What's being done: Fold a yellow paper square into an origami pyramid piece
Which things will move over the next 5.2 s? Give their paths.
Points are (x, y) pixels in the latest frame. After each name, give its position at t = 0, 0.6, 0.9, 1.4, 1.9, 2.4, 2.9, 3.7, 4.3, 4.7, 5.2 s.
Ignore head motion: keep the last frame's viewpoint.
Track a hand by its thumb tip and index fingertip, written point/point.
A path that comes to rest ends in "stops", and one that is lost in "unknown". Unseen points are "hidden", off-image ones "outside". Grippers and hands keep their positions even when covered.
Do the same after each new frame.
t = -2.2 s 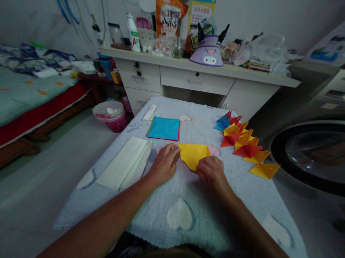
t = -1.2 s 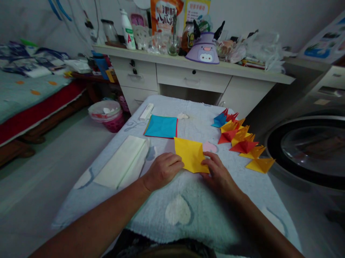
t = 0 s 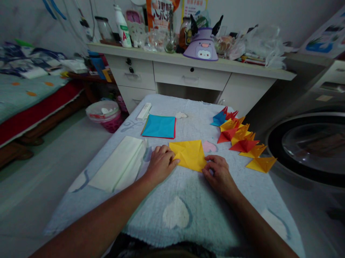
yellow origami paper square: (189, 155) (188, 154) (188, 154) (187, 155) (189, 155) (188, 155) (191, 154) (194, 164) (195, 159) (199, 159) (190, 161)
left hand: (178, 160)/(173, 162) (185, 170)/(190, 168) (186, 176)/(188, 170) (181, 179)/(181, 170) (175, 180)/(172, 167) (172, 174)/(171, 164) (176, 162)/(181, 162) (171, 165)/(180, 158) (176, 154)/(177, 154) (175, 154)/(177, 153) (171, 160)/(180, 156)
right hand: (204, 169)/(205, 172) (199, 168)/(205, 169) (198, 168)/(205, 169) (198, 168)/(205, 169) (206, 171)/(208, 162) (212, 169)/(210, 155) (208, 166)/(207, 155) unknown

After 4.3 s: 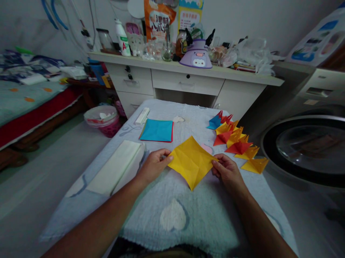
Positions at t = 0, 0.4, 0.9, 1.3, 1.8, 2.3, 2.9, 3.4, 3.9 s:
yellow origami paper square: (191, 161) (195, 161) (187, 164) (185, 167) (184, 168) (185, 167) (185, 168) (186, 160) (186, 159)
left hand: (173, 157)/(174, 157) (172, 157)/(174, 156) (169, 163)/(177, 159) (170, 168)/(182, 161) (174, 173)/(187, 167) (177, 173)/(186, 165) (170, 176)/(179, 173) (173, 164)/(172, 165) (169, 162)/(172, 158)
right hand: (212, 160)/(213, 161) (215, 161)/(215, 158) (207, 168)/(203, 162) (204, 174)/(198, 163) (202, 176)/(191, 164) (199, 175)/(192, 162) (199, 181)/(191, 174) (201, 168)/(200, 171) (202, 166)/(203, 162)

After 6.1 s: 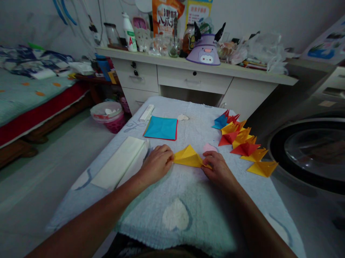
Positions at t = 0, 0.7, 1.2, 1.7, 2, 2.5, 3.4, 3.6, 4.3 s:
left hand: (171, 160)/(173, 162) (181, 151)/(178, 138) (176, 155)/(180, 144) (174, 156)/(180, 152) (175, 158)/(183, 150) (176, 158)/(181, 151) (177, 156)/(181, 157) (176, 156)/(180, 157) (180, 160)/(184, 158)
right hand: (203, 166)/(204, 166) (208, 156)/(211, 149) (196, 165)/(191, 160) (194, 167)/(189, 162) (192, 169)/(188, 161) (192, 170)/(189, 160) (203, 162)/(205, 151) (205, 162)/(207, 151) (201, 163)/(205, 147)

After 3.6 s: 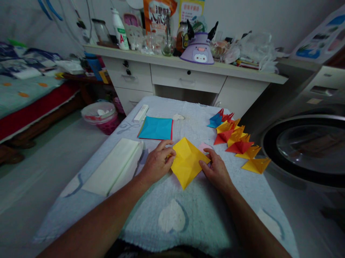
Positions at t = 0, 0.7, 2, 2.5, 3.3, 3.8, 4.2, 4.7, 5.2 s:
left hand: (171, 157)/(175, 157) (176, 160)/(179, 158) (174, 158)/(178, 155) (175, 159)/(178, 159) (178, 160)/(180, 160) (183, 164)/(185, 165) (186, 168)/(189, 169) (182, 163)/(184, 162) (184, 164)/(185, 164)
right hand: (201, 161)/(202, 151) (197, 163)/(201, 146) (202, 165)/(197, 154) (201, 163)/(197, 163) (203, 164)/(196, 161) (197, 167)/(190, 165) (191, 170)/(190, 171) (193, 169)/(192, 154) (189, 170)/(186, 164)

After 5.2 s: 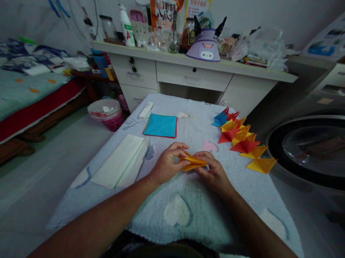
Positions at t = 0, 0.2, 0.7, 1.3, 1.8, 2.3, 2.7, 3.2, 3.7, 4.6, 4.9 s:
left hand: (189, 161)/(190, 161) (190, 162)/(191, 160) (195, 167)/(189, 147) (193, 163)/(190, 161) (194, 171)/(195, 169) (196, 171)/(195, 168) (192, 161)/(191, 157) (187, 160)/(189, 149) (187, 161)/(192, 152) (187, 161)/(188, 146) (188, 163)/(189, 146)
right hand: (194, 167)/(191, 161) (194, 166)/(192, 167) (197, 163)/(197, 164) (198, 163)/(197, 164) (199, 162)/(200, 161) (205, 157)/(205, 162) (199, 162)/(199, 161) stops

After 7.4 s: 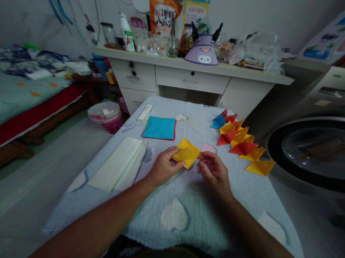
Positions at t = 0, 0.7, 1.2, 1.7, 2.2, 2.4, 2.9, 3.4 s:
yellow origami paper square: (187, 153) (187, 153) (187, 153) (187, 153) (187, 155) (187, 156) (186, 160) (191, 165)
left hand: (184, 161)/(187, 154) (183, 161)/(186, 153) (182, 162)/(188, 159) (183, 164)/(187, 161) (185, 165)/(188, 163) (187, 166)/(187, 165) (188, 166)/(186, 146) (190, 171)/(179, 137)
right hand: (200, 163)/(200, 155) (202, 164)/(202, 153) (201, 166)/(200, 154) (199, 169)/(196, 156) (197, 171)/(191, 160) (196, 172)/(191, 163) (195, 169)/(196, 162) (194, 167)/(193, 164)

